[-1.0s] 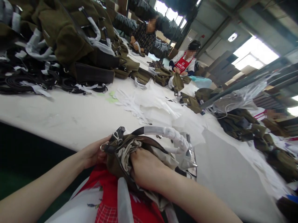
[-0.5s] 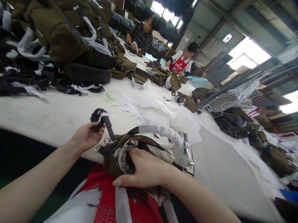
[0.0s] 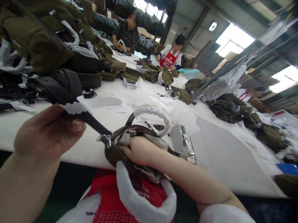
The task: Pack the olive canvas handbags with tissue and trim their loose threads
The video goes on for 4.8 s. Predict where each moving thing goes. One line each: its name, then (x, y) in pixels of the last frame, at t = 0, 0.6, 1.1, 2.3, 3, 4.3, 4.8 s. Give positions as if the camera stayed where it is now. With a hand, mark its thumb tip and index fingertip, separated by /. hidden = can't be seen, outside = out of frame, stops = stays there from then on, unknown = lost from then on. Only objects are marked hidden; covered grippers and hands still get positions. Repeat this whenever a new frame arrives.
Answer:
olive canvas handbag with white-wrapped handles: (135, 152) (137, 153) (142, 155) (136, 155) (133, 152) (135, 151) (137, 156)
coiled black shoulder strap: (63, 90) (90, 87) (124, 128) (130, 143) (128, 145) hidden hidden
left hand: (60, 109)/(65, 99) (86, 95)/(95, 96) (118, 129)/(126, 127) (126, 170)/(120, 171) (129, 167)/(121, 168) (122, 171)/(131, 159) (123, 172)/(130, 166)
right hand: (122, 147)/(129, 150) (126, 154)/(123, 144) (133, 167)/(127, 141) (138, 144)/(131, 137) (131, 162)/(131, 153) (137, 144)/(137, 146) (127, 151)/(124, 153)

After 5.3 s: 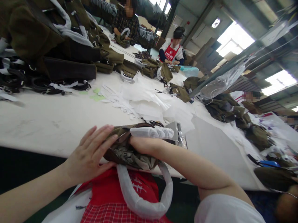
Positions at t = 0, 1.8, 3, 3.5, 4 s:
olive canvas handbag with white-wrapped handles: (131, 149) (137, 145) (137, 132) (130, 139) hidden
left hand: (114, 157)/(118, 136) (134, 130)/(135, 128) (128, 133)/(127, 122) (137, 109)/(139, 121) (103, 140)/(101, 120)

